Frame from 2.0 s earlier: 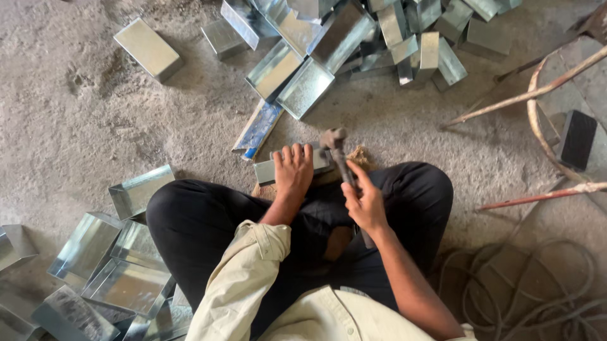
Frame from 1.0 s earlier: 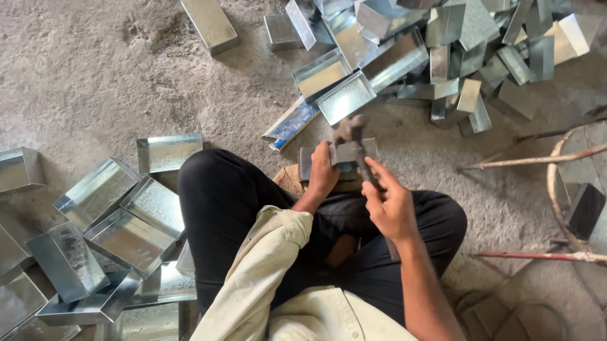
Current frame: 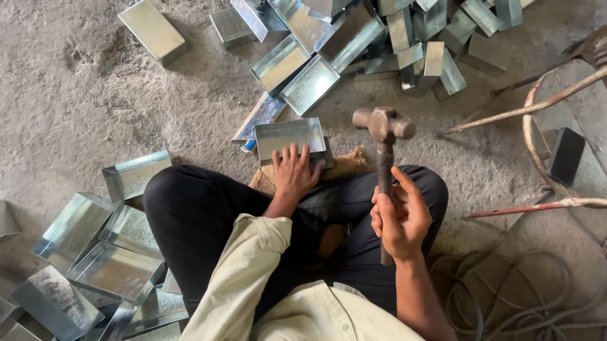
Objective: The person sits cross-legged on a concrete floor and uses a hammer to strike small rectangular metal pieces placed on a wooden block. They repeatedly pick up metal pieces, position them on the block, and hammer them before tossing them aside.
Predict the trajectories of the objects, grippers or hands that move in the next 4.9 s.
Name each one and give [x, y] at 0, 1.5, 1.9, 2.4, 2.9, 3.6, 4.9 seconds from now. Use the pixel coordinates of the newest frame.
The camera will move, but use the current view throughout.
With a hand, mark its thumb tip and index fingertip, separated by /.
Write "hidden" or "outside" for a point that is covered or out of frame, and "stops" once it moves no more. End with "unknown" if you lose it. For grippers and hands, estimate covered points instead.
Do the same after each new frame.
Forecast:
ball-peen hammer: [385, 169] [374, 170] [372, 170] [350, 178] [352, 178] [345, 177] [348, 180]
rectangular sheet-metal tray: [290, 140] [290, 153] [291, 154] [289, 151] [304, 143] hidden [207, 74]
rectangular sheet-metal tray: [57, 303] [57, 303] [57, 303] [57, 303] [57, 303] [57, 303] [299, 162]
left hand: [318, 161]/[304, 145] [308, 134]/[297, 152] [308, 135]/[298, 152] [308, 133]/[298, 150] [291, 141]/[285, 129] [128, 135]/[90, 113] [292, 176]/[296, 175]
right hand: [384, 197]/[393, 169] [368, 192]/[383, 169] [366, 189]/[377, 167] [347, 186]/[353, 166] [348, 185]/[352, 164] [344, 183]/[344, 165] [338, 192]/[353, 167]

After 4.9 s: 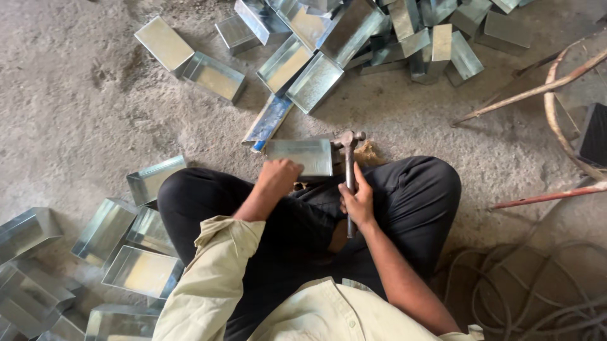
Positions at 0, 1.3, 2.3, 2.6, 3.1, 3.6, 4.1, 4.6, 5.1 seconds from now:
ball-peen hammer: [350, 175] [343, 167] [325, 160] [334, 152] [377, 157] [373, 161] [356, 166] [411, 172] [369, 181]
rectangular sheet-metal tray: [300, 158] [289, 153] [328, 136] [331, 138] [295, 151] [287, 146] [291, 141] [294, 155] [295, 151]
left hand: [293, 172]/[297, 170] [300, 146]/[301, 140] [311, 151]/[305, 131] [314, 153]/[307, 132] [304, 146]/[306, 136] [294, 141]/[295, 124] [315, 160]/[303, 153] [311, 138]/[304, 152] [311, 133]/[304, 151]
right hand: [340, 187]/[355, 162] [340, 181]/[347, 153] [329, 178]/[333, 148] [333, 181]/[340, 151] [368, 194]/[386, 164] [365, 178]/[377, 152] [348, 186]/[359, 164] [392, 205]/[418, 177] [364, 200]/[373, 177]

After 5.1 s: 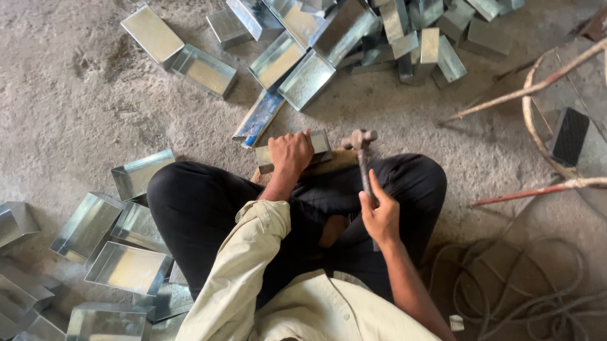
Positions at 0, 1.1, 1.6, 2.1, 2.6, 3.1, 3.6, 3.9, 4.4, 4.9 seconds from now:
ball-peen hammer: [366, 178] [365, 189] [357, 187] [407, 184] [370, 171] [357, 193] [362, 185] [332, 170] [376, 153] [342, 158]
rectangular sheet-metal tray: [292, 150] [325, 143] [327, 142] [294, 152] [293, 154] [276, 141] [286, 166] [285, 165] [286, 152] [285, 153]
left hand: [308, 131]/[300, 149] [295, 137]/[301, 153] [296, 136]/[303, 153] [310, 132]/[301, 147] [308, 135]/[297, 152] [295, 150]/[296, 134] [296, 150]/[298, 139] [290, 150]/[298, 135] [301, 145]/[301, 135] [300, 143]/[301, 137]
right hand: [362, 197]/[370, 175] [354, 209]/[373, 184] [350, 202]/[361, 173] [390, 197]/[416, 173] [364, 178]/[378, 155] [349, 196]/[356, 174] [357, 195]/[367, 170] [327, 175]/[331, 151] [368, 169]/[386, 144] [337, 158]/[342, 135]

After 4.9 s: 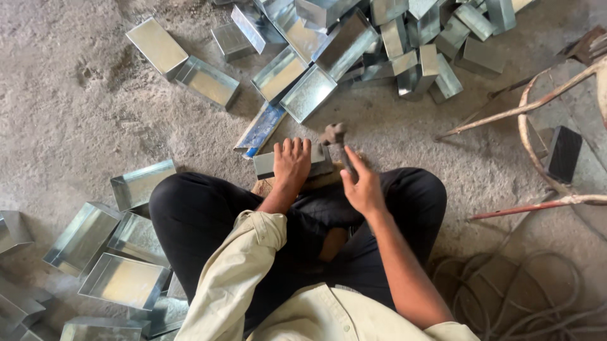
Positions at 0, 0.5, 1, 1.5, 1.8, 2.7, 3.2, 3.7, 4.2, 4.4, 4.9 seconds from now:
ball-peen hammer: [346, 165] [375, 158] [331, 161] [378, 175] [364, 173] [364, 188] [363, 188] [375, 195] [360, 198] [351, 186] [336, 183]
rectangular sheet-metal tray: [289, 160] [332, 145] [337, 142] [293, 163] [293, 150] [293, 159] [294, 160] [332, 146] [305, 148] [285, 139] [294, 143]
left hand: [304, 150]/[304, 145] [312, 160]/[301, 139] [315, 155]/[308, 135] [301, 147]/[300, 135] [321, 173]/[305, 158] [311, 140]/[296, 153] [310, 140]/[295, 162] [302, 152]/[305, 149] [299, 149]/[292, 150] [311, 154]/[301, 151] [283, 153]/[268, 147]
right hand: [341, 165]/[347, 142] [365, 178]/[390, 148] [332, 173]/[331, 142] [370, 189]/[386, 159] [357, 188]/[371, 163] [357, 192]/[365, 166] [359, 195]/[368, 171] [360, 214]/[370, 203] [353, 205]/[366, 175] [340, 192]/[356, 170] [326, 188]/[338, 168]

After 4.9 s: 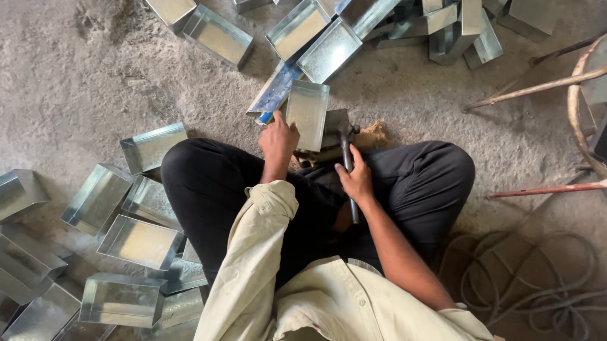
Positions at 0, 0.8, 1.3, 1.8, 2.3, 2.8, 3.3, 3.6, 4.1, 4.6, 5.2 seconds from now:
ball-peen hammer: [348, 161] [338, 164] [351, 169] [352, 168] [357, 168] [363, 166] [367, 167] [397, 164] [396, 164] [352, 142] [367, 147]
rectangular sheet-metal tray: [306, 116] [270, 64] [242, 23] stops
rectangular sheet-metal tray: [139, 242] [139, 242] [139, 242] [234, 195] [319, 153] [321, 153] [313, 157] [314, 139] [313, 137] [346, 123] [348, 125]
left hand: [294, 127]/[279, 119] [100, 160]/[58, 154] unknown
right hand: [337, 165]/[351, 144] [327, 173]/[342, 151] [338, 170]/[355, 147] [347, 167]/[346, 161] [356, 161]/[351, 164] [357, 167]/[359, 167] [359, 174]/[372, 158] [386, 179]/[408, 151] [390, 171]/[407, 139] [353, 158]/[353, 130] [361, 155]/[366, 125]

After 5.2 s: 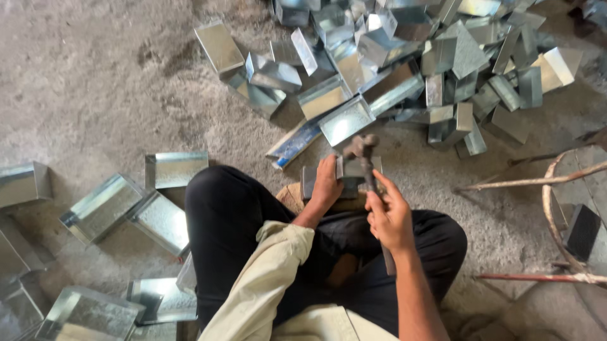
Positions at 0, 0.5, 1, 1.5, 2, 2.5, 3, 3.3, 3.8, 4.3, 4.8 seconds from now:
ball-peen hammer: [373, 188] [368, 198] [379, 198] [382, 204] [384, 203] [411, 208] [384, 234] [406, 228] [367, 230] [441, 240] [409, 208]
rectangular sheet-metal tray: [356, 169] [314, 178] [312, 178] [318, 166] [318, 162] [318, 178] [318, 179] [342, 172] [344, 165] [319, 180] [318, 184]
left hand: [339, 179]/[339, 157] [328, 172]/[331, 164] [324, 176]/[325, 162] [337, 191]/[328, 181] [326, 185]/[326, 175] [339, 163]/[326, 175] [340, 162]/[327, 178] [315, 160]/[318, 176] [316, 161]/[317, 175] [341, 165]/[327, 177] [337, 167]/[324, 180]
right hand: [368, 194]/[373, 169] [371, 200]/[378, 182] [375, 203]/[382, 185] [377, 217]/[387, 199] [379, 213]/[388, 195] [402, 225]/[422, 205] [373, 243]/[385, 221] [397, 250]/[415, 223] [363, 248]/[370, 222] [428, 263]/[463, 243] [408, 223]/[420, 200]

